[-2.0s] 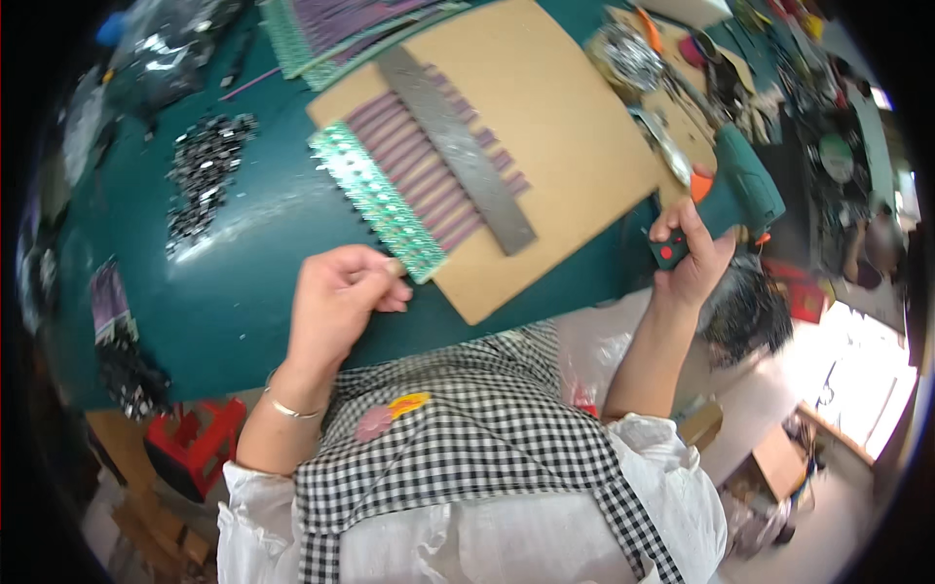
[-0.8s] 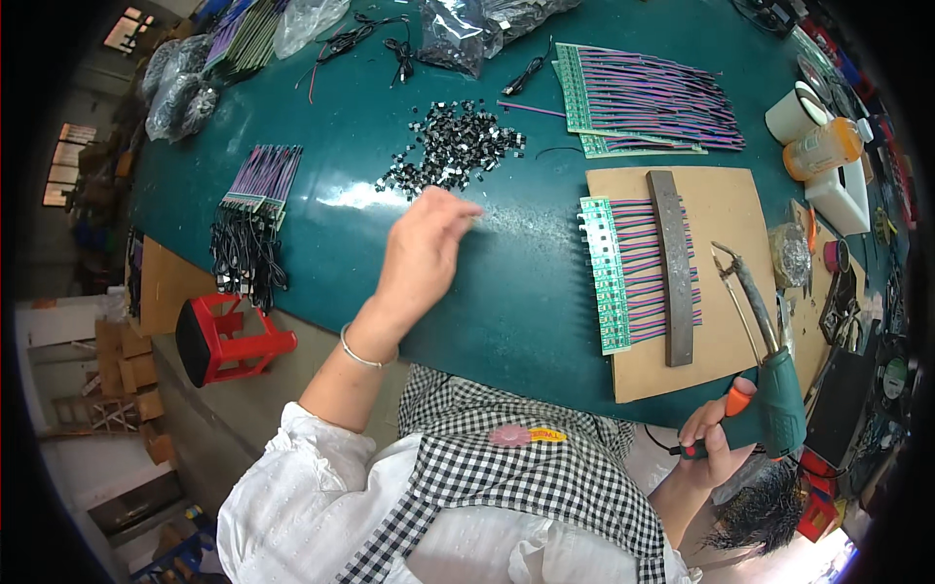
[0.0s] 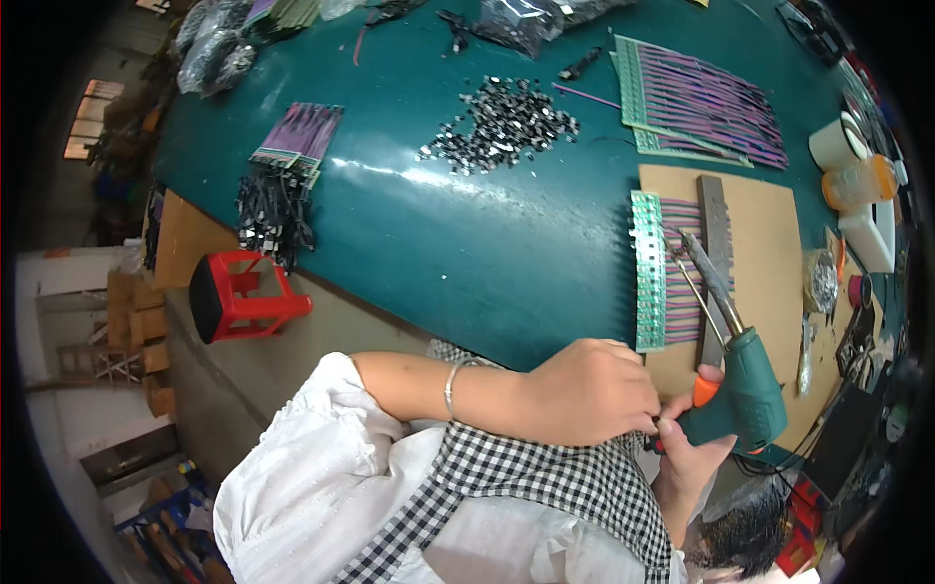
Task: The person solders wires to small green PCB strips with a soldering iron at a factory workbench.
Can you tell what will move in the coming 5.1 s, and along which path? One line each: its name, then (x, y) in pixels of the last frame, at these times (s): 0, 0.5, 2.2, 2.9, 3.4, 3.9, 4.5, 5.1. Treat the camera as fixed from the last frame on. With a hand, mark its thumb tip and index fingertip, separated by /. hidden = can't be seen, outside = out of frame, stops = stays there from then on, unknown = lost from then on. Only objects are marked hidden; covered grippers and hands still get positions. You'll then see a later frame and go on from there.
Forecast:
green soldering gun: (749, 380) (711, 395) (711, 458) (731, 463) (718, 462) (713, 462) (804, 447) (826, 394)
left hand: (645, 425)/(653, 406) (618, 386)/(621, 388) unknown
right hand: (659, 418)/(708, 367) (637, 417)/(677, 366) (659, 473)/(673, 461) (677, 489)/(700, 441) (663, 483)/(686, 447) (662, 479)/(675, 451) (752, 463)/(780, 416) (785, 395)/(805, 365)

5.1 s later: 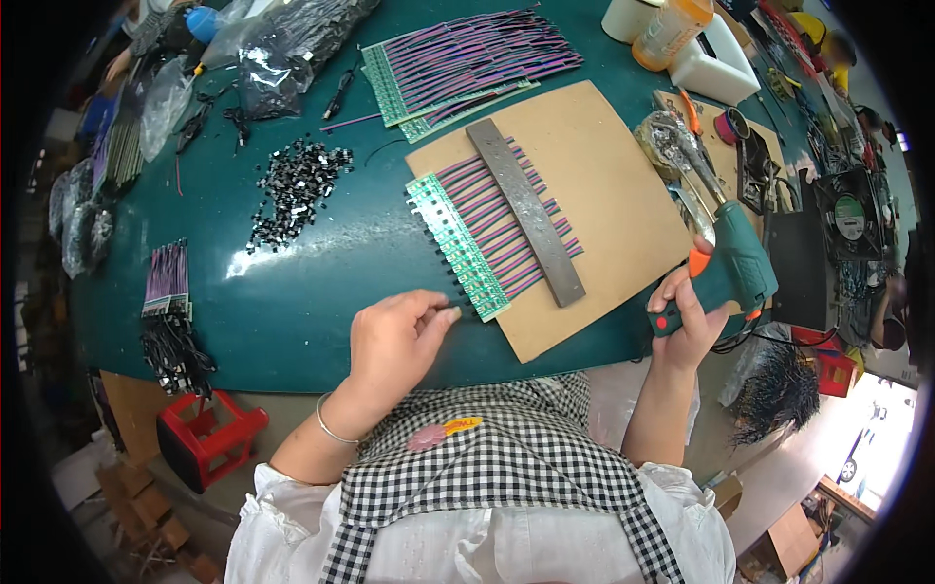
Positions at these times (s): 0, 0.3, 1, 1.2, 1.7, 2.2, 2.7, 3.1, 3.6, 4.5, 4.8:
green soldering gun: (741, 251) (722, 255) (718, 248) (712, 244) (715, 253) (713, 250) (712, 249) (713, 249) stops
bunch of black USB cables: (191, 124) (191, 124) (191, 124) (191, 124) (208, 121) (238, 117) (231, 153) (249, 165) (273, 183) stops
bundled black USB cable: (238, 124) (238, 124) (238, 124) (238, 124) (238, 124) (238, 124) (229, 149) (243, 165) hidden hidden hidden
thin coiled black cable: (212, 96) (212, 96) (212, 96) (212, 96) (212, 96) (212, 96) (212, 96) (212, 96) (212, 96) (236, 123) (254, 159)
short black USB cable: hidden hidden hidden hidden hidden hidden hidden (186, 184) (187, 165) (229, 127) (249, 166)
left hand: (455, 316)/(451, 303) (494, 285)/(486, 230) (235, 150)/(220, 134) (210, 148)/(195, 130) (215, 135)/(201, 128) (216, 128)/(219, 98) (219, 157)/(226, 146) (252, 184)/(239, 169) (206, 164)/(195, 171) (243, 123)/(237, 126) (263, 168)/(254, 173)
right hand: (689, 278)/(700, 237) (662, 284)/(680, 243) (655, 274)/(681, 238) (651, 271)/(678, 238) (654, 275)/(681, 245) (652, 274)/(679, 245) (652, 277)/(679, 243) (654, 276)/(676, 239) (658, 278)/(681, 244) stops

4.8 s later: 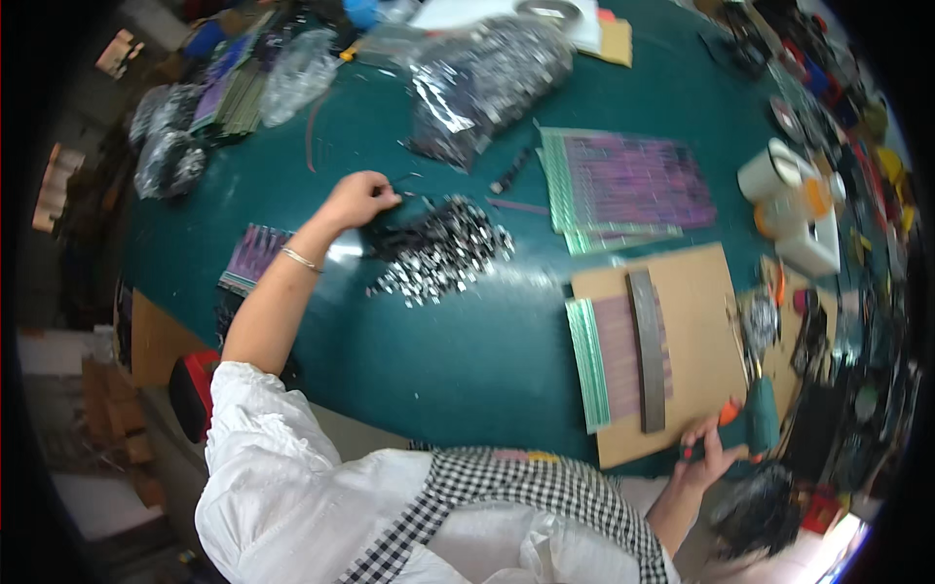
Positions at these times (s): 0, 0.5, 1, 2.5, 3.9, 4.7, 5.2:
green soldering gun: (761, 412) (776, 436) (720, 388) (680, 351) (673, 358) stops
black USB cable: hidden hidden (542, 318) (545, 386) (526, 372) (556, 397) (569, 400)
left hand: (398, 200)/(385, 201) (446, 269)/(456, 270) (538, 327)/(544, 322) (580, 389)/(576, 392) (585, 405)/(593, 400) (586, 391)/(584, 387) (589, 405)/(588, 403)
right hand: (715, 425)/(734, 396) (724, 448)/(751, 412) (661, 420)/(696, 374) (618, 400)/(646, 350) (617, 398)/(619, 393) (608, 398)/(613, 393) (610, 403)/(622, 393)

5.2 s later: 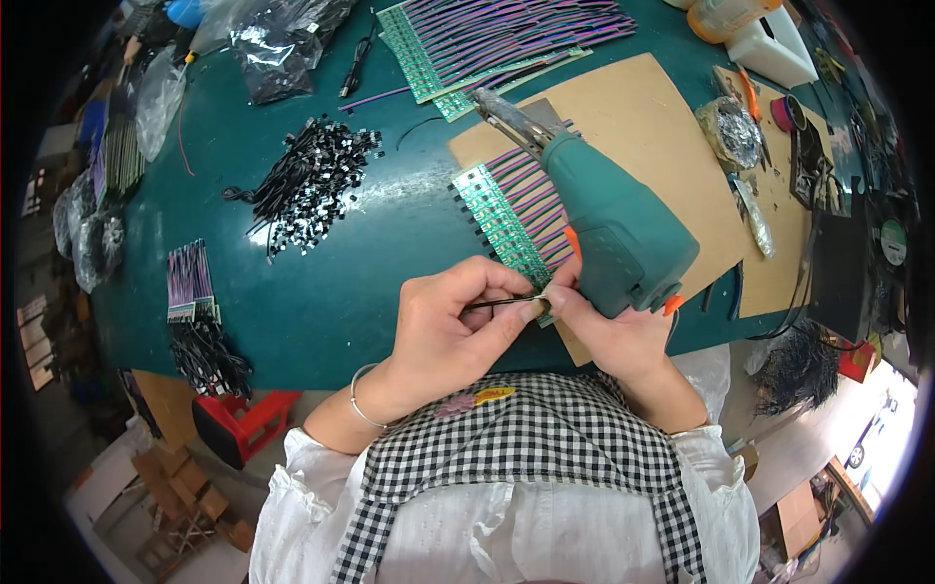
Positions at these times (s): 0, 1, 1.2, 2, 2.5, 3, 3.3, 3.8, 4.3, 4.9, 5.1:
green soldering gun: (614, 212) (675, 245) (682, 256) (651, 250) (636, 245) (667, 240) (671, 247) (676, 251) (670, 255) (665, 255) (657, 257)
black USB cable: (494, 302) (429, 178) (427, 176) (434, 173) (431, 178) (431, 178) (433, 181) (432, 184) (441, 187) stops
left hand: (524, 302)/(523, 300) (458, 180)/(451, 184) (454, 178)/(449, 182) (459, 179)/(452, 182) (457, 181)/(451, 186) (455, 181)/(449, 186) (455, 183)/(450, 186) (459, 182)/(446, 184) (464, 183)/(453, 183) stops
right hand: (553, 291)/(564, 274) (630, 317)/(645, 255) (634, 322)/(652, 257) (611, 314)/(622, 291) (605, 308)/(618, 288) (622, 311)/(637, 243) (625, 320)/(641, 250) (629, 321)/(645, 251) (626, 327)/(641, 263) (622, 330)/(633, 263) (616, 327)/(628, 268)

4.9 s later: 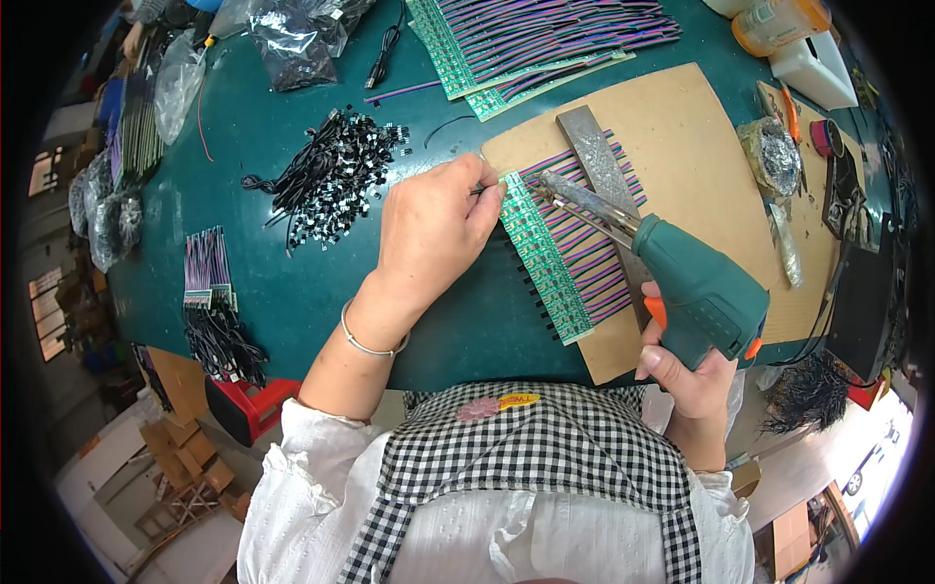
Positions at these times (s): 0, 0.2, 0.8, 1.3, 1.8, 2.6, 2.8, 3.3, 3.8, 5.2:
green soldering gun: (695, 280) (688, 282) (673, 283) (720, 271) (847, 301) (821, 288) (743, 248) (642, 247) (669, 218) (688, 284)
black USB cable: (476, 190) (472, 188) (470, 185) (473, 184) (428, 244) (428, 232) stops
black USB cable: hidden hidden hidden hidden hidden (352, 113) (447, 290) (576, 311) (514, 306) (470, 200)
left hand: (497, 192)/(484, 187) (496, 188)/(485, 187) (494, 189)/(486, 186) (496, 187)/(487, 186) (424, 218)/(418, 213) (329, 144)/(331, 128) (507, 282)/(507, 282) (565, 321)/(569, 318) (559, 297)/(550, 301) (496, 197)/(485, 202)
right hand: (644, 354)/(662, 284) (639, 350)/(656, 290) (630, 345)/(643, 308) (664, 342)/(686, 265) (799, 316)/(814, 274) (723, 320)/(767, 259) (615, 312)/(667, 220) (602, 296)/(609, 288) (588, 298)/(596, 292) (638, 344)/(652, 326)

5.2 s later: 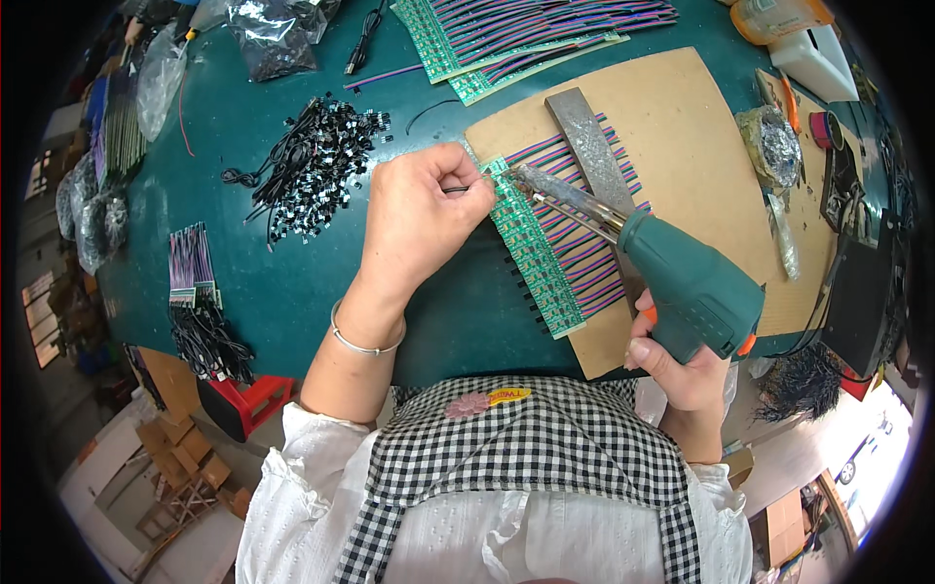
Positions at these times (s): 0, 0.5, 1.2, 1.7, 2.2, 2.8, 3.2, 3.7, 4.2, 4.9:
green soldering gun: (684, 276) (704, 264) (711, 276) (694, 282) (684, 282) (759, 279) (844, 287) (823, 281) (801, 284) (689, 239)
black USB cable: (454, 188) (456, 183) (454, 188) (458, 192) (462, 195) (464, 195) (465, 196) (402, 249) stops
black USB cable: hidden hidden hidden hidden hidden hidden hidden (299, 174) (277, 123) (544, 312)
left hand: (481, 184)/(470, 190) (480, 185)/(468, 185) (481, 185)/(469, 185) (488, 188)/(474, 190) (488, 188)/(475, 192) (491, 189)/(476, 191) (487, 197)/(472, 189) (324, 173)/(314, 154) (280, 124)/(274, 120) (566, 318)/(565, 311)
right hand: (632, 338)/(645, 319) (640, 336)/(660, 275) (652, 350)/(679, 272) (640, 353)/(661, 291) (633, 349)/(648, 307) (689, 340)/(715, 267) (783, 304)/(798, 259) (750, 319)/(778, 258) (714, 329)/(749, 261) (592, 312)/(632, 234)

